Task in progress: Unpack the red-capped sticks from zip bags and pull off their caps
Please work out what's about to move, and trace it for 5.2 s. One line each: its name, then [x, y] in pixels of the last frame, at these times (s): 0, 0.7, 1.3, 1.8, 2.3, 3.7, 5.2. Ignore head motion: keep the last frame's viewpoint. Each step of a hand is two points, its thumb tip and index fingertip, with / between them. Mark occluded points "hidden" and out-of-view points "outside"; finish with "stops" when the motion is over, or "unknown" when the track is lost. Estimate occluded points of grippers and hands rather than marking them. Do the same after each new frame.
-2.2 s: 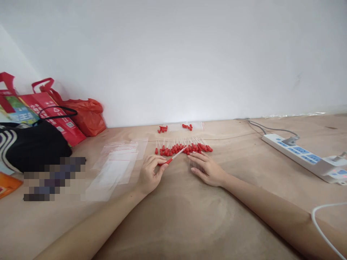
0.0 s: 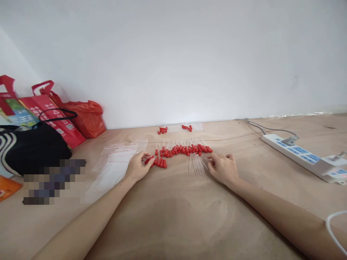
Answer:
clear stick: [157, 145] [158, 145] [163, 149] [187, 165] [187, 171] [195, 163] hidden
red cap: [156, 152] [157, 151] [159, 159] [174, 170] [178, 172] [146, 159] hidden
left hand: [153, 159]/[150, 157] [158, 151]/[154, 157] [163, 158]/[162, 160] [173, 172]/[173, 174] [179, 174]/[181, 170] [151, 157]/[150, 151] [178, 151]/[174, 149]
right hand: [210, 161]/[207, 159] [207, 164]/[202, 162] [202, 159]/[200, 159] [203, 161]/[195, 156] [189, 171]/[184, 170] [196, 163]/[194, 163] [194, 165]/[194, 163]

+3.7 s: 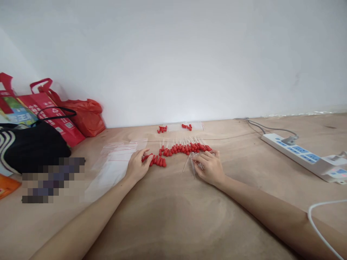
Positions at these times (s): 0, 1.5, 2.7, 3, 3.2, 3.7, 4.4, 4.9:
clear stick: hidden hidden [190, 173] [189, 174] [188, 175] [187, 175] [187, 159] [175, 165]
red cap: hidden hidden [182, 173] [182, 174] [182, 175] [180, 175] [145, 148] [143, 153]
left hand: [151, 156]/[150, 150] [178, 150]/[173, 148] [182, 174]/[184, 170] [181, 174]/[181, 176] [181, 174]/[181, 177] [178, 174]/[181, 177] [145, 150]/[143, 146] [149, 153]/[147, 154]
right hand: [196, 162]/[193, 162] [193, 164]/[193, 162] [189, 173]/[185, 170] [189, 173]/[188, 174] [189, 174]/[189, 175] [190, 175]/[190, 175] [189, 160]/[187, 162] [175, 167]/[177, 168]

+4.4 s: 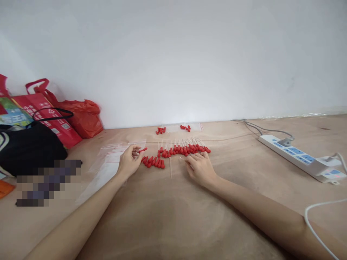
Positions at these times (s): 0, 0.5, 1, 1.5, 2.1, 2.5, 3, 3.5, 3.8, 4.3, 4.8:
clear stick: [185, 161] [173, 166] [175, 170] [175, 170] hidden hidden hidden hidden hidden hidden hidden
clear stick: hidden hidden [159, 146] [181, 169] [185, 174] [185, 177] [185, 179] [185, 179] [185, 180] [185, 180] [188, 162]
red cap: hidden hidden [159, 154] [169, 172] [175, 176] [178, 177] [179, 178] [178, 180] [178, 180] [178, 180] [161, 163]
left hand: [143, 152]/[141, 148] [148, 154]/[146, 156] [159, 153]/[156, 157] [165, 173]/[165, 173] [176, 178]/[176, 175] [179, 177]/[178, 179] [177, 179]/[178, 183] [176, 179]/[178, 183] [176, 180]/[177, 184] [176, 180]/[176, 184] [158, 165]/[162, 160]
right hand: [188, 162]/[186, 164] [174, 169]/[176, 170] [194, 161]/[191, 159] [191, 174]/[187, 161] [187, 176]/[184, 174] [188, 178]/[182, 176] [189, 179]/[186, 179] [189, 180]/[187, 180] [189, 180]/[188, 180] [190, 181]/[189, 180] [196, 168]/[189, 163]

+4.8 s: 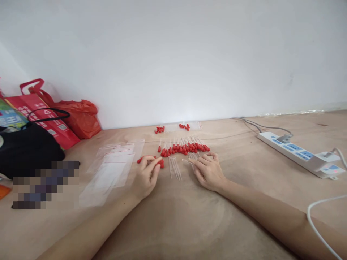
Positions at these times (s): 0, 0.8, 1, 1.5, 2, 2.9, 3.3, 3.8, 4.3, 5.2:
clear stick: [187, 160] [180, 164] [179, 168] hidden hidden hidden hidden hidden hidden hidden
red cap: [160, 162] [141, 159] hidden hidden hidden hidden hidden hidden hidden hidden
clear stick: [160, 142] [160, 142] [160, 142] [160, 143] [156, 137] [182, 170] [183, 174] [182, 177] [183, 162] [180, 165]
red cap: [159, 149] [159, 149] [159, 149] [159, 150] [152, 143] [172, 171] [174, 175] [176, 178] [151, 158] [138, 153]
left hand: [156, 164]/[161, 159] [149, 156]/[147, 156] [151, 154]/[148, 154] [162, 149]/[154, 151] [154, 146]/[151, 149] [171, 172]/[170, 172] [178, 176]/[179, 169] [177, 178]/[178, 181] [148, 162]/[153, 156] [139, 155]/[140, 152]
right hand: [195, 167]/[188, 162] [174, 178]/[180, 167] [180, 191]/[178, 164] [175, 185]/[173, 165] [179, 170]/[181, 163] [187, 174]/[184, 168] [185, 172]/[183, 171] [185, 176]/[185, 176] [191, 167]/[186, 161] [180, 169]/[178, 163]

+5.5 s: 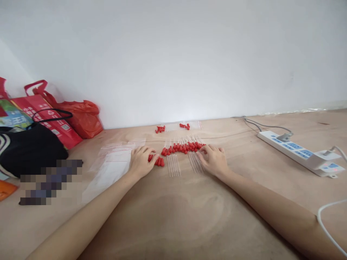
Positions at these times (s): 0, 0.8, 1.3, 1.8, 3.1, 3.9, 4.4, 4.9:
clear stick: hidden [164, 145] [174, 150] [185, 167] [201, 158] hidden hidden hidden
red cap: hidden [163, 152] [168, 159] [175, 173] [136, 153] [135, 159] stops
left hand: [158, 154]/[155, 154] [162, 148]/[160, 153] [167, 160]/[165, 164] [173, 174]/[172, 176] [136, 155]/[134, 151] [182, 160]/[178, 161] [178, 162]/[175, 165] [184, 162]/[176, 164]
right hand: [198, 153]/[200, 153] [186, 165]/[190, 162] [186, 160]/[191, 155] [196, 165]/[188, 156] [204, 160]/[201, 158] [199, 162]/[196, 162] [197, 163]/[193, 157] [193, 166]/[190, 158]

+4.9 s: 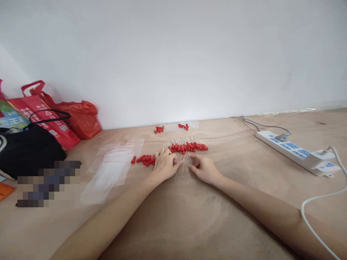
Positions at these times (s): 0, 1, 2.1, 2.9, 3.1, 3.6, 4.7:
bunch of clear sticks: [182, 165] [180, 165] [172, 166] stops
clear stick: hidden hidden hidden [182, 162] [185, 168] [184, 171] [192, 158]
red cap: hidden hidden hidden [172, 164] [176, 170] [178, 171] [139, 154]
left hand: [182, 163]/[174, 165] [187, 176]/[185, 164] [182, 152]/[178, 149] [166, 166]/[167, 165] [170, 170]/[171, 170] [178, 173]/[179, 172] [139, 157]/[142, 152]
right hand: [191, 166]/[188, 158] [184, 159]/[184, 152] [194, 163]/[190, 161] [184, 172]/[179, 161] [185, 170]/[179, 166] [185, 172]/[180, 172] [197, 161]/[190, 157]

